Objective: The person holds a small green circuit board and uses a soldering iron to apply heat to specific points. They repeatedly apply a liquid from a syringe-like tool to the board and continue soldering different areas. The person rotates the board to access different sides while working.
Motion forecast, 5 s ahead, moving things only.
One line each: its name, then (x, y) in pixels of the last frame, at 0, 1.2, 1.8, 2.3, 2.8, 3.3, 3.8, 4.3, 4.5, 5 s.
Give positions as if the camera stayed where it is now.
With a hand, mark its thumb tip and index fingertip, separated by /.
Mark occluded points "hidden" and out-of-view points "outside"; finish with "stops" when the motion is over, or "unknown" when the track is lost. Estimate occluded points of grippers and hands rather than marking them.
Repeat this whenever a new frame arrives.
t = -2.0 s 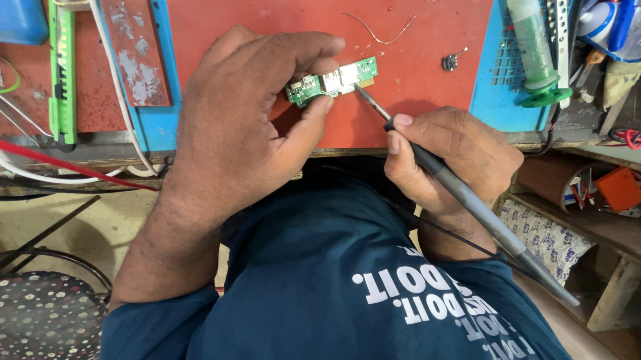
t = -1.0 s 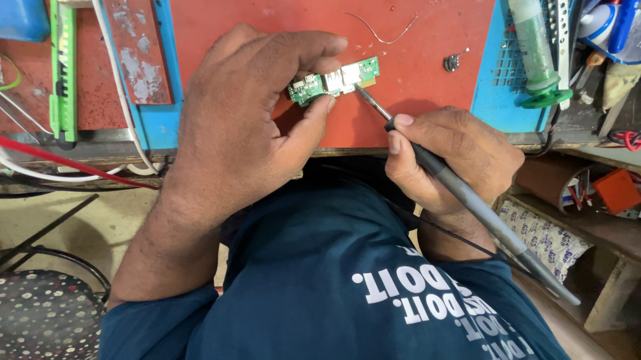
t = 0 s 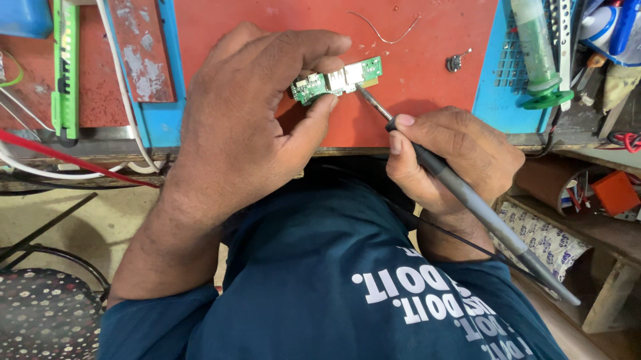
small green circuit board: (337, 81) (335, 82) (340, 81) (335, 81) (351, 82) (359, 70) (347, 58) (343, 66) (346, 68) (350, 72)
grey soldering iron: (454, 183) (453, 184) (594, 172) (598, 173) (578, 188) (529, 157) (543, 152) (549, 156) (552, 157) (528, 143)
syringe with green plunger: (535, 45) (535, 45) (535, 45) (583, 58) (504, 119) (467, 107) (474, 102) (471, 107) (475, 109) (452, 101)
left hand: (323, 97)/(331, 51) (323, 95)/(330, 54) (326, 97)/(334, 44) (318, 99)/(325, 43) (324, 97)/(341, 53) (339, 93)/(342, 45) (364, 133)/(337, 31) (334, 116)/(337, 36) (337, 114)/(343, 45) (355, 123)/(344, 60)
right hand: (389, 127)/(406, 121) (387, 125)/(405, 120) (535, 110)/(579, 82) (560, 92)/(612, 76) (535, 141)/(602, 148) (496, 122)/(540, 139) (507, 122)/(552, 136) (521, 118)/(560, 131) (522, 117)/(562, 132) (501, 101)/(533, 112)

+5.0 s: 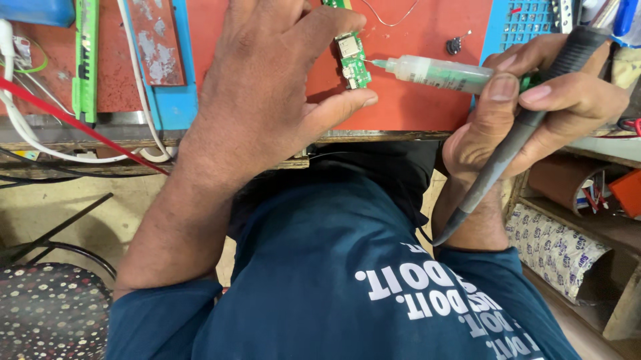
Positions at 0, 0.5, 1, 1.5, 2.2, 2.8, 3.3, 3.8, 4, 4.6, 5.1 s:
grey soldering iron: (531, 118) (527, 116) (526, 116) (569, 136) (625, 154) (490, 130) (483, 126) (470, 151) (452, 160) (420, 169) (440, 163)
syringe with green plunger: (453, 76) (449, 74) (449, 74) (496, 68) (551, 12) stops
left hand: (356, 100)/(343, 31) (358, 103)/(341, 27) (360, 103)/(343, 27) (363, 100)/(344, 22) (338, 68)/(349, 34) (345, 68)/(344, 28) stops
right hand: (503, 76)/(536, 85) (500, 73)/(525, 88) (499, 71)/(522, 90) (546, 85)/(581, 102) (612, 131)/outside (446, 80)/(466, 57) (441, 83)/(455, 56) (423, 119)/(441, 94) (404, 118)/(424, 100) (382, 130)/(381, 113) (394, 118)/(410, 101)

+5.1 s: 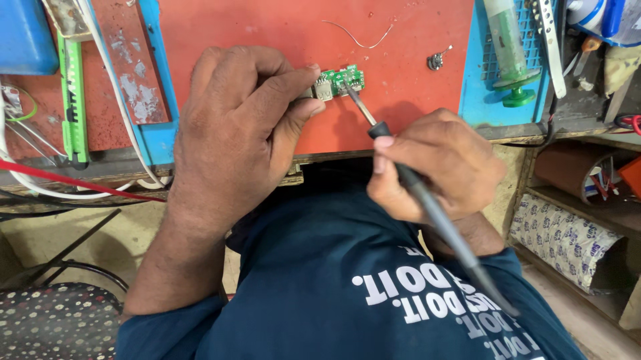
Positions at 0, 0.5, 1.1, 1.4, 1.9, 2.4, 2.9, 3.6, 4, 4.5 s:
right hand: (373, 146)/(384, 133) (369, 140)/(376, 129) (364, 145)/(374, 132) (366, 146)/(372, 135) (362, 145)/(367, 135) (362, 146)/(366, 136) (358, 144)/(364, 133) (365, 141)/(373, 130) (364, 142)/(372, 134) (359, 146)/(367, 137)

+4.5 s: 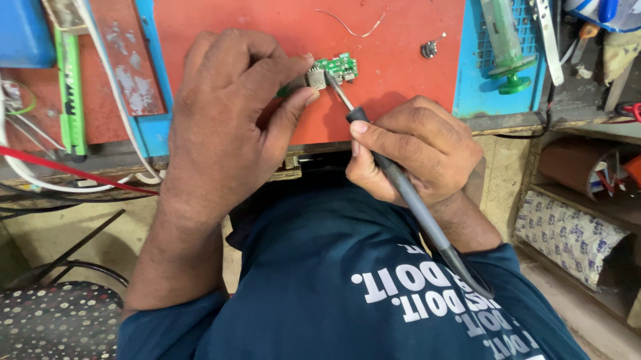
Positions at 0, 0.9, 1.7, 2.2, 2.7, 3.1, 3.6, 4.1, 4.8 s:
small green circuit board: (316, 76) (313, 77) (313, 77) (314, 77) (311, 78) (307, 88) (286, 79) (293, 104) (292, 99)
grey soldering iron: (401, 181) (401, 181) (406, 180) (401, 181) (481, 155) (490, 164) (466, 169) (485, 174) (435, 198)
left hand: (312, 94)/(299, 69) (303, 97)/(298, 70) (309, 98)/(300, 64) (305, 99)/(298, 69) (306, 98)/(298, 64) (286, 101)/(294, 75) (319, 118)/(250, 32) (319, 140)/(280, 68) (302, 147)/(289, 83)
right hand: (350, 137)/(356, 126) (352, 136)/(356, 125) (356, 139)/(363, 126) (350, 138)/(356, 127) (435, 116)/(459, 100) (449, 139)/(468, 114) (416, 155)/(447, 130) (446, 151)/(458, 119) (368, 162)/(368, 148)

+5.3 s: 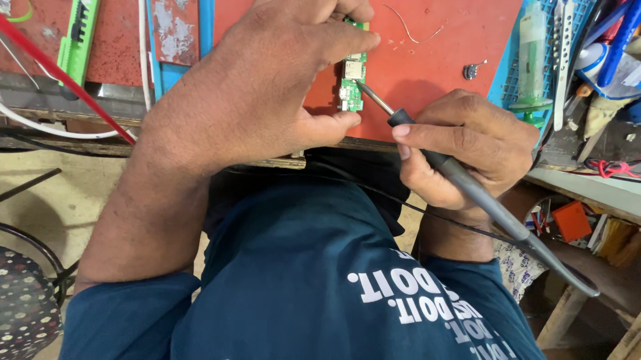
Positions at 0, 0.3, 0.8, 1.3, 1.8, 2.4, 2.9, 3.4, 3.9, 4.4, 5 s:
small green circuit board: (354, 67) (356, 69) (357, 69) (355, 69) (356, 71) (358, 77) (366, 75) stops
grey soldering iron: (465, 180) (467, 181) (467, 181) (465, 181) (466, 183) (505, 173) (494, 178) (457, 194) (442, 187) stops
left hand: (344, 119)/(372, 40) (348, 120)/(367, 49) (350, 121)/(367, 49) (348, 116)/(371, 44) (349, 115)/(375, 27) (338, 117)/outside (344, 104)/(360, 10) (344, 93)/(360, 33) (341, 89)/(363, 34) stops
right hand: (399, 139)/(406, 124) (400, 139)/(407, 125) (401, 142)/(407, 124) (401, 143)/(407, 129) (400, 146)/(404, 128) (473, 137)/(478, 117) (452, 137)/(470, 122) (408, 146)/(427, 135) (392, 137)/(411, 125) stops

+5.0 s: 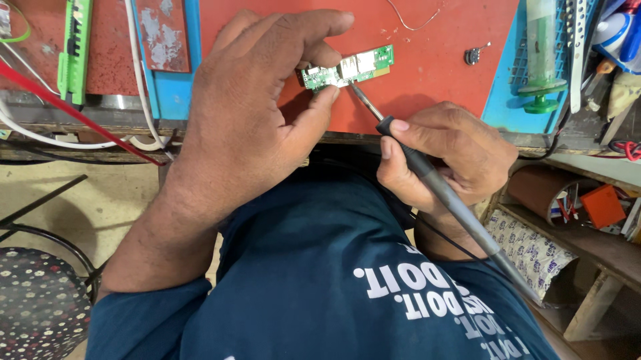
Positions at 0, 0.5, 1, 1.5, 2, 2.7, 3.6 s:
small green circuit board: (348, 69) (349, 68) (351, 61) (337, 54) (345, 68) (338, 68) (309, 25)
grey soldering iron: (438, 185) (442, 193) (459, 202) (479, 195) (476, 197) (473, 195) (451, 192)
left hand: (324, 88)/(336, 32) (325, 90)/(333, 31) (330, 95)/(326, 12) (315, 57)/(303, 12) (312, 62)/(306, 24) (304, 58)/(297, 7) (298, 74)/(296, 30)
right hand: (383, 137)/(401, 125) (388, 141)/(408, 132) (415, 155)/(432, 150) (464, 174)/(453, 135) (457, 174)/(450, 139) (456, 173)/(449, 138) (413, 146)/(443, 138)

